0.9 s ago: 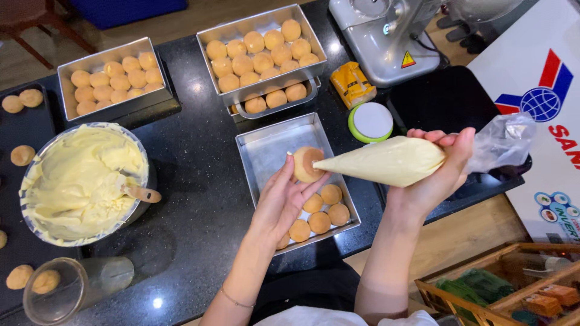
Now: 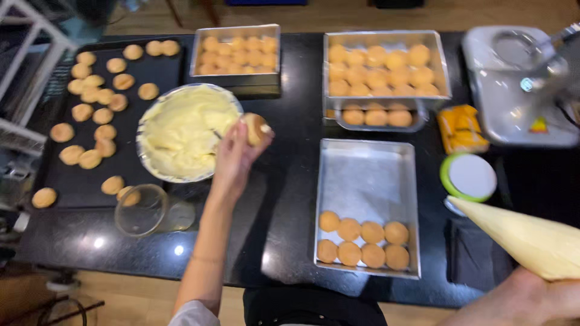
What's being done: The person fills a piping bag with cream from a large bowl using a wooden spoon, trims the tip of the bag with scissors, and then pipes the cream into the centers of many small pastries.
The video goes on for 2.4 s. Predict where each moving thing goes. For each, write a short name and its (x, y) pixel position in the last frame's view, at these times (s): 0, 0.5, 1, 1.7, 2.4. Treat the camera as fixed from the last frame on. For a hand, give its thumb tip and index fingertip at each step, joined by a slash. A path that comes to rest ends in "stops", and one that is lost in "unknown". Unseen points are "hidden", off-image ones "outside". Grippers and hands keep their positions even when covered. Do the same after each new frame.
cream-filled piping bag: (530, 238) (524, 232) (531, 235) (578, 287) (579, 298)
small round pastry: (256, 129) (230, 105) (242, 83) (387, 188) (393, 206)
left hand: (240, 125)/(254, 119) (239, 101)/(222, 102) (251, 80)/(236, 80) (399, 181)/(391, 177) (391, 192)/(379, 201)
right hand: outside outside/(573, 255) outside/(579, 261) outside outside

